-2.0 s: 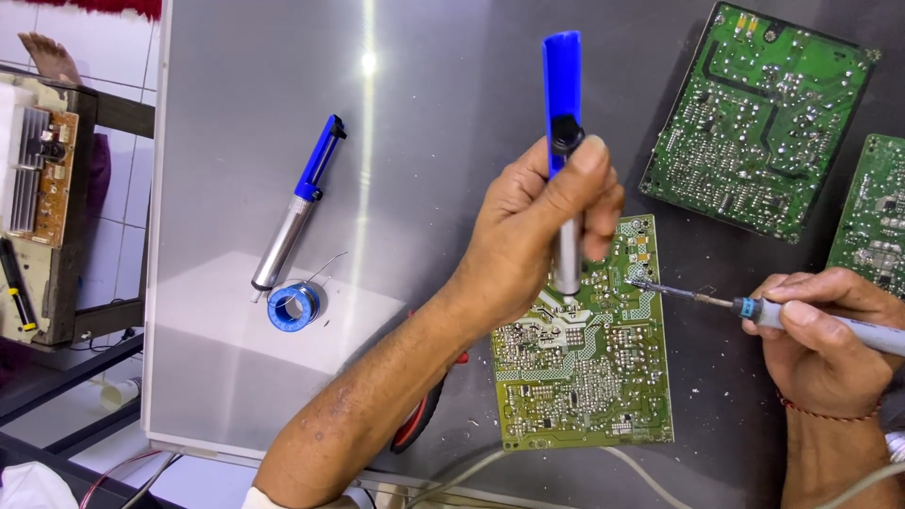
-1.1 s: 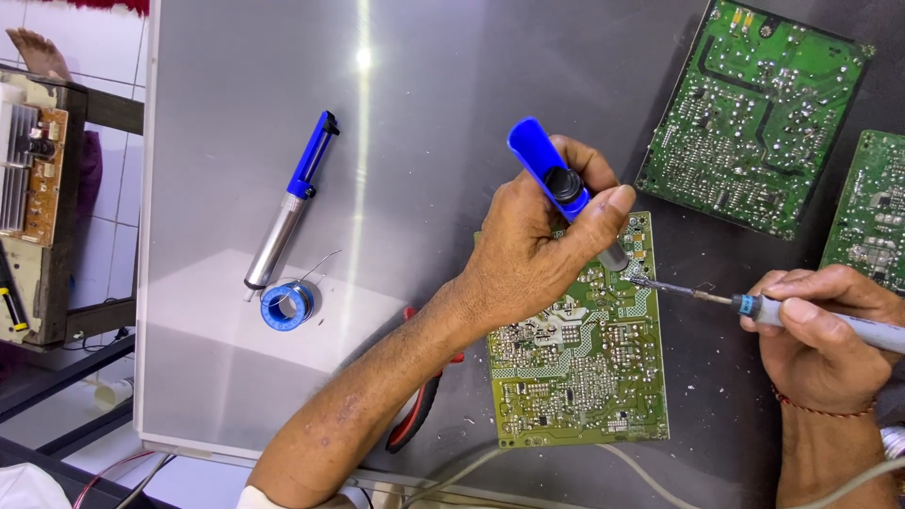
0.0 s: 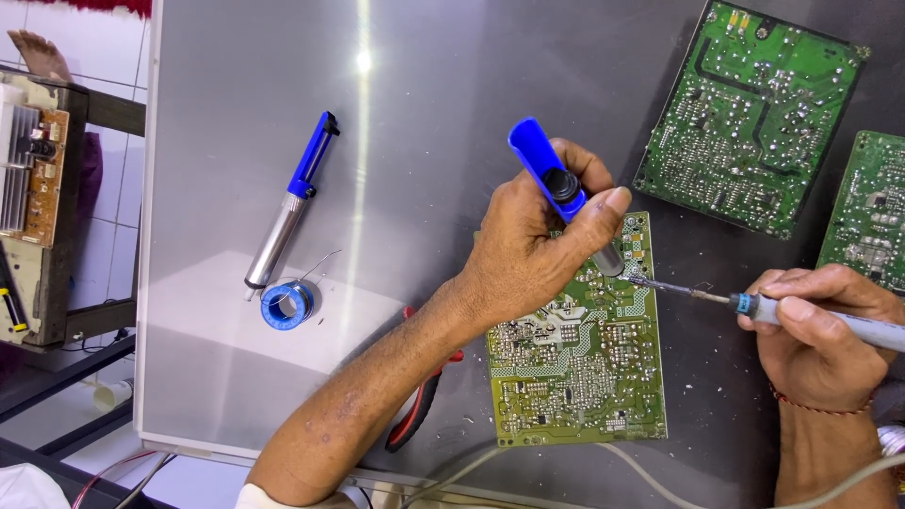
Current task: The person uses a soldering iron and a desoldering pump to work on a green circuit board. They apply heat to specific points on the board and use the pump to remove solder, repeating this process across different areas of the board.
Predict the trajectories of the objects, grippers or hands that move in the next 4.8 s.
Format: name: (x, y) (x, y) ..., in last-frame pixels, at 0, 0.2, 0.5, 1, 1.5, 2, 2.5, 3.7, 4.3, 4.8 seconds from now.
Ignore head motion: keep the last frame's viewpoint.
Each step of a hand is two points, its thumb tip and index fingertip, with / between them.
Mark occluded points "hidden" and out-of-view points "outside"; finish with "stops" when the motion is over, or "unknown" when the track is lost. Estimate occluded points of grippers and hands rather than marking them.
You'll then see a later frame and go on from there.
blue and silver desoldering pump: (568, 202) (568, 201) (567, 201) (570, 205) (575, 211) (563, 200) (587, 222) stops
left hand: (620, 198)/(609, 202) (620, 196)/(605, 203) (616, 195)/(605, 203) (623, 203)/(609, 205) (621, 211)/(614, 219) (613, 188)/(610, 193) (638, 222)/(626, 227) stops

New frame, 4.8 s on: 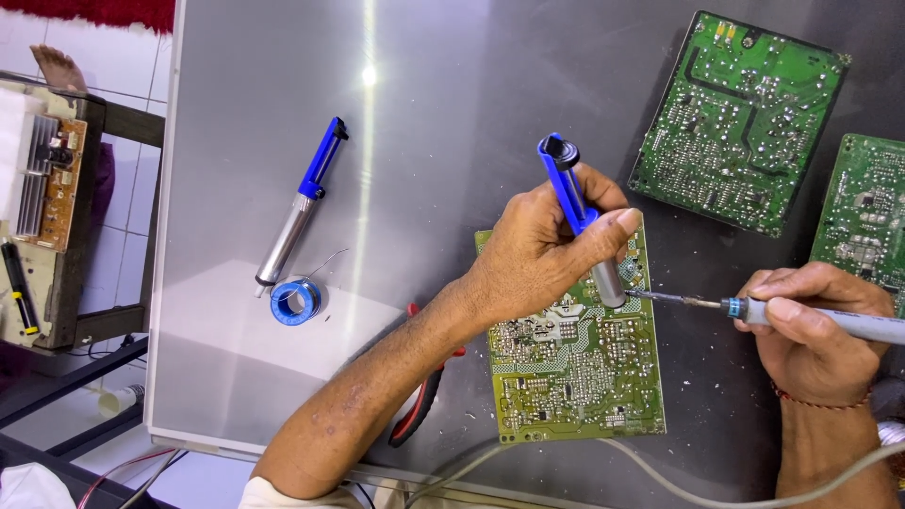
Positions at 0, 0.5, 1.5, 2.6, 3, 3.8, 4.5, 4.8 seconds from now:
blue and silver desoldering pump: (583, 222) (589, 230) (652, 213) (618, 211) (610, 203) (619, 215) (619, 220) (622, 225)
left hand: (631, 219)/(619, 226) (637, 229)/(622, 240) (718, 218)/(674, 230) (670, 214)/(641, 222) (666, 202)/(641, 215) (671, 220)/(644, 225) (670, 221)/(642, 226) (671, 229)/(641, 230)
right hand: (778, 308)/(765, 297) (778, 307)/(767, 289) (777, 303)/(760, 286) (775, 302)/(758, 283) (774, 300)/(759, 282) (771, 301)/(753, 283) stops

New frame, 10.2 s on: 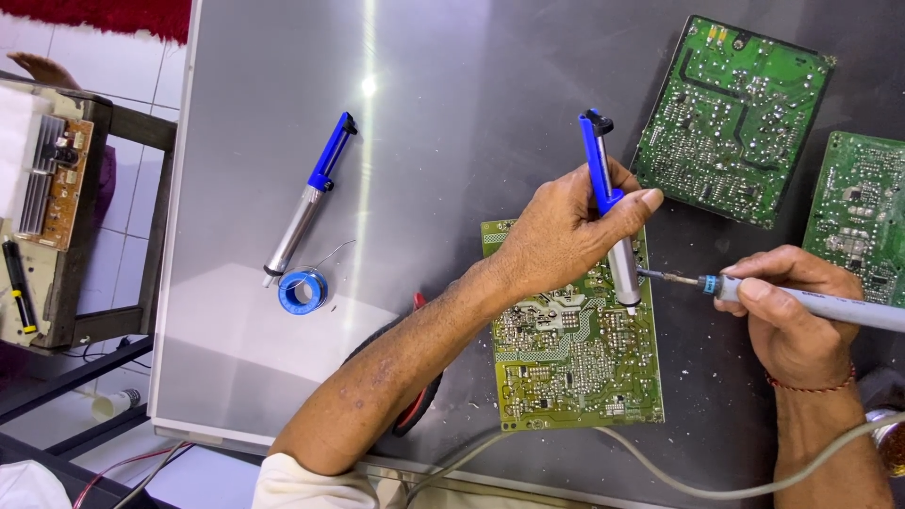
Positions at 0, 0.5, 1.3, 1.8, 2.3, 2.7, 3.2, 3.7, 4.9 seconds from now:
blue and silver desoldering pump: (609, 208) (610, 206) (610, 205) (609, 205) (610, 205) (609, 205) (610, 204) (606, 209) (596, 191)
left hand: (653, 197)/(634, 209) (652, 196)/(633, 208) (653, 196)/(635, 207) (654, 198)/(633, 208) (651, 199)/(633, 207) (650, 201)/(632, 206) (652, 205)/(634, 199) (654, 208)/(635, 194) (440, 395)/(459, 391)

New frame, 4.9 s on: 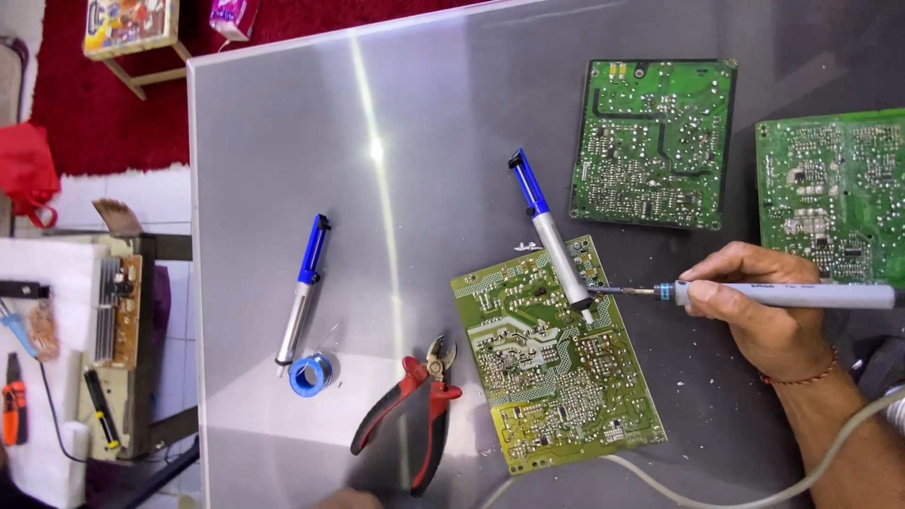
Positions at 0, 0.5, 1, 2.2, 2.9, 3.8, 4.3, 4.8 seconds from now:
blue and silver desoldering pump: (547, 230) (547, 230) (547, 230) (465, 181) (462, 167) (422, 181) (420, 217) (472, 181)
right hand: (699, 286)/(687, 281) (685, 279)/(671, 277) (698, 287)/(683, 284) (698, 285)/(683, 278) (719, 282)/(708, 269) (721, 282)/(708, 264) (727, 282)/(714, 268) (726, 282)/(714, 271)

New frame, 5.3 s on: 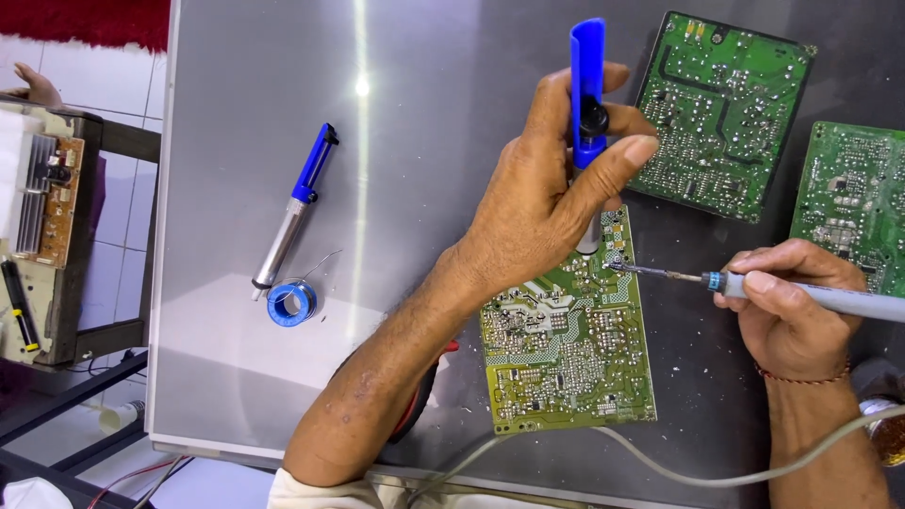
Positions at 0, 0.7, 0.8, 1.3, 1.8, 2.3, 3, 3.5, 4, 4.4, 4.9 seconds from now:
blue and silver desoldering pump: (588, 144) (601, 161) (601, 161) (601, 164) (561, 143) (573, 142) (514, 127) (481, 150) (521, 160) (537, 146) (584, 156)
left hand: (638, 149)/(622, 78) (646, 164)/(629, 103) (645, 162)/(627, 104) (640, 163)/(624, 117) (623, 138)/(592, 47) (630, 146)/(608, 61) (530, 77)/(573, 50) (446, 67)/(544, 160) (496, 100)/(602, 86) (555, 105)/(551, 97) (629, 151)/(603, 95)

